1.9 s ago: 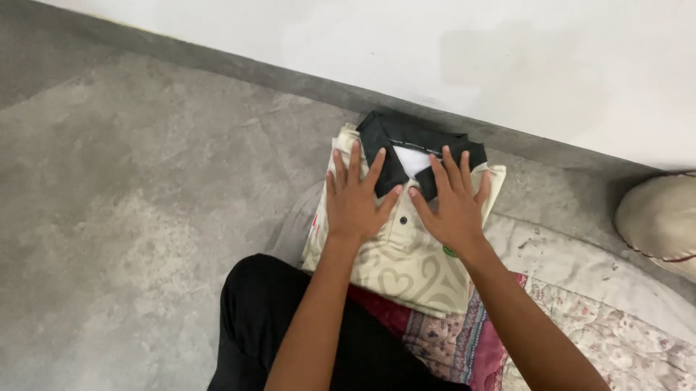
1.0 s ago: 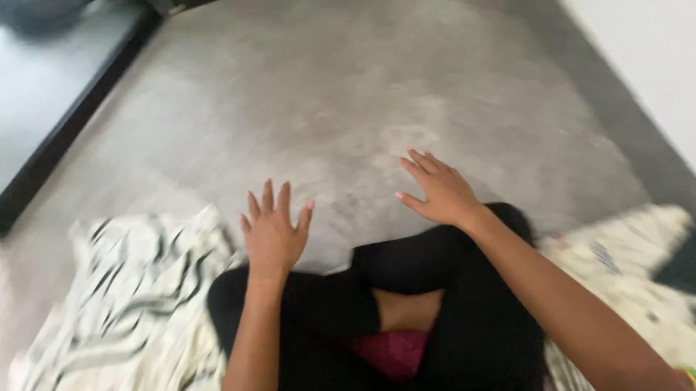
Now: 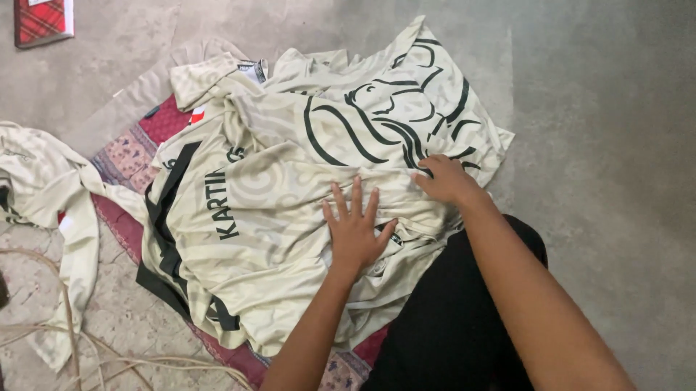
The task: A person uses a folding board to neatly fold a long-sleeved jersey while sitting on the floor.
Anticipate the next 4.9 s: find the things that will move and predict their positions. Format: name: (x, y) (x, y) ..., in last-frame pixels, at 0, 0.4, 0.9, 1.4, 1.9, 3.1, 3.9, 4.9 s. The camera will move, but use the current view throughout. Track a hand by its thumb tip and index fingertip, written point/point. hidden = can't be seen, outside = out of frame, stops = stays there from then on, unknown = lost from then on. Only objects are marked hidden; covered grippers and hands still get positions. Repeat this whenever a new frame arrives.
cream long-sleeved jersey with dark collar: (310, 174) (312, 171) (306, 166) (304, 172) (307, 168) (302, 180) (288, 147) (284, 151)
left hand: (398, 223)/(376, 190) (428, 230)/(431, 210) (371, 147)/(369, 149) (361, 148)/(361, 149) (365, 151)/(364, 152) (422, 207)/(428, 200) (313, 304)/(331, 274) (308, 277)/(309, 244)
right hand: (415, 177)/(420, 165) (450, 143)/(454, 145) (450, 147)/(450, 167) (406, 168)/(398, 205) (428, 162)/(438, 161) (438, 165)/(449, 158) (440, 139)/(436, 133) (450, 131)/(454, 113)

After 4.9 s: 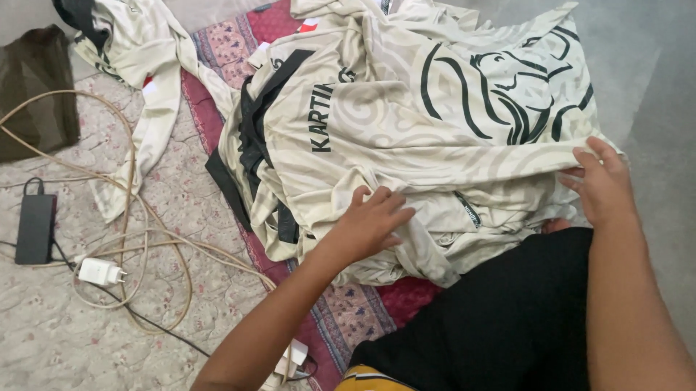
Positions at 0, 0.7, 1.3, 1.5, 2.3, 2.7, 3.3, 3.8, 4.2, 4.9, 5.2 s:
cream long-sleeved jersey with dark collar: (419, 117) (423, 114) (421, 125) (419, 139) (420, 131) (422, 132) (489, 154) outside outside outside outside
left hand: (393, 242)/(409, 211) (399, 180)/(387, 134) (369, 205)/(375, 185) (388, 224)/(383, 184) (368, 215)/(367, 182) (369, 225)/(384, 193) (475, 222)/(505, 200) (690, 277)/outside (636, 347)/(661, 351) outside outside
right hand: (579, 155)/(586, 140) (579, 152)/(583, 139) (604, 170)/(597, 161) (597, 178)/(614, 161) (616, 165)/(610, 152) (611, 195)/(589, 178) (671, 240)/(688, 209) outside outside outside outside

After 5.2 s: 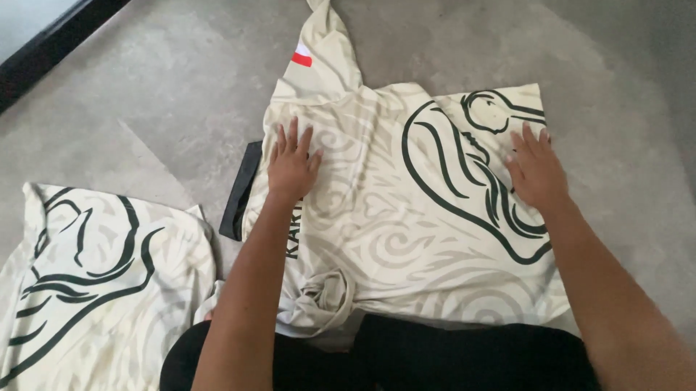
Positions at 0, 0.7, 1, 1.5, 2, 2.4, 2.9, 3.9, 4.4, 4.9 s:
cream long-sleeved jersey with dark collar: (400, 206) (404, 189) (403, 179) (399, 144) (401, 144) (408, 141) (404, 137) (407, 144) (414, 143) (417, 142)
left hand: (319, 151)/(310, 129) (332, 151)/(313, 126) (333, 132)/(315, 108) (339, 88)/(321, 67) (334, 115)/(322, 86) (342, 226)/(328, 192) (307, 230)/(310, 216) (319, 231)/(321, 218) (308, 238)/(298, 208) (326, 267)/(338, 225)
right hand: (510, 158)/(515, 133) (470, 180)/(484, 150) (468, 165)/(482, 136) (459, 122)/(473, 99) (465, 123)/(481, 101) (475, 214)/(481, 201) (521, 229)/(533, 217) (556, 224)/(564, 221) (571, 234)/(561, 230) (574, 238)/(564, 234)

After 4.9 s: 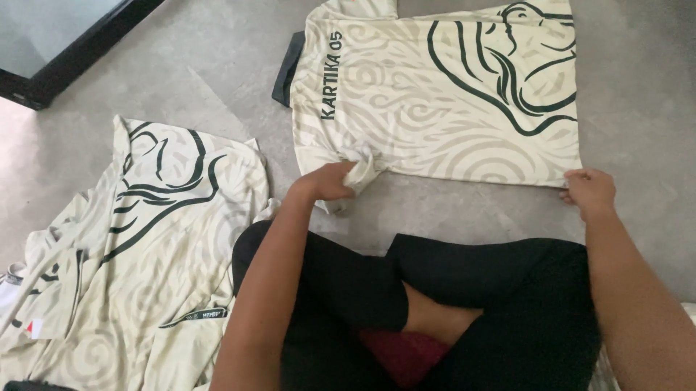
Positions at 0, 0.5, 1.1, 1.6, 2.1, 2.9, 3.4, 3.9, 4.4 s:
cream long-sleeved jersey with dark collar: (428, 98) (432, 98) (425, 109) (400, 104) (384, 96) stops
left hand: (348, 196)/(359, 165) (324, 190)/(311, 188) (313, 190)/(298, 187) (259, 111)/(249, 114) (258, 94)/(262, 95) (270, 101)/(273, 111) (278, 93)/(286, 101) (275, 86)/(279, 87) (280, 73)/(290, 83)
right hand: (574, 180)/(566, 178) (575, 184)/(571, 184) (574, 202)/(579, 210) (370, 133)/(367, 127) (272, 71)/(254, 73) (274, 78)/(262, 68) (275, 80)/(274, 67) (276, 73)/(274, 62) (278, 66)/(279, 58)

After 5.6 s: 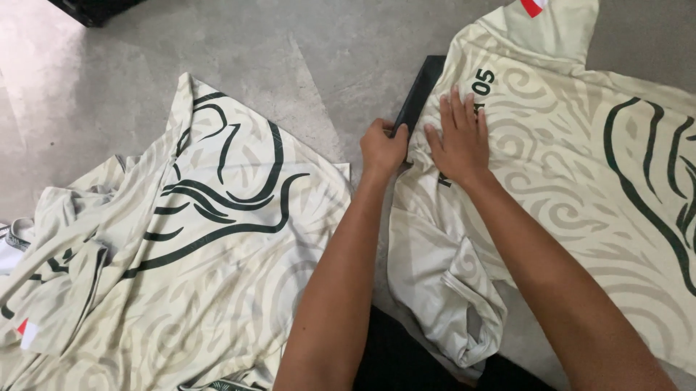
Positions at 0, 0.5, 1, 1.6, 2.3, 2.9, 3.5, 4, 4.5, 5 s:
cream long-sleeved jersey with dark collar: (574, 185) (572, 184) (570, 189) (571, 175) (593, 182) (608, 197) (606, 185) (618, 200) (598, 208) (614, 221)
left hand: (400, 127)/(392, 128) (395, 144)/(388, 144) (388, 143)/(385, 137) (421, 155)/(417, 122) (451, 199)/(425, 125) (457, 183)/(440, 126) (463, 197)/(447, 175) (468, 321)/(434, 296) (443, 283)/(433, 278) (462, 297)/(435, 265)
right hand: (427, 126)/(444, 97) (426, 124)/(441, 98) (413, 147)/(430, 119) (499, 193)/(507, 165) outside outside outside (677, 366)/(683, 343) (663, 358)/(663, 343) (684, 365)/(679, 359)

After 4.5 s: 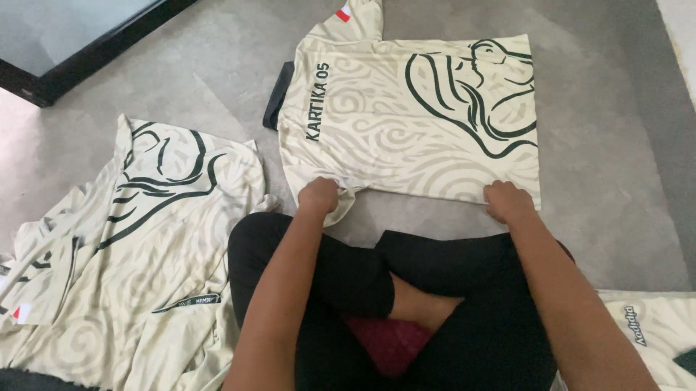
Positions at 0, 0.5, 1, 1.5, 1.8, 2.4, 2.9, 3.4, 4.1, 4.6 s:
cream long-sleeved jersey with dark collar: (405, 117) (403, 115) (400, 113) (401, 112) (402, 109) (399, 96) (397, 95) (394, 95) (399, 100) (407, 118)
left hand: (333, 195)/(328, 197) (329, 181)/(314, 173) (318, 193)/(317, 181) (316, 190)/(309, 178) (317, 180)/(309, 167) (309, 114)/(299, 104) (314, 100)/(298, 82) (284, 153)/(272, 147) (276, 149)/(269, 152) (287, 165)/(268, 151)
right hand: (488, 205)/(488, 198) (490, 198)/(494, 200) (492, 199)/(494, 196) (493, 201)/(500, 201) (502, 193)/(505, 187) (503, 144)/(500, 140) (504, 127)/(502, 119) (513, 145)/(534, 148) (527, 157)/(534, 159) (543, 183)/(563, 182)

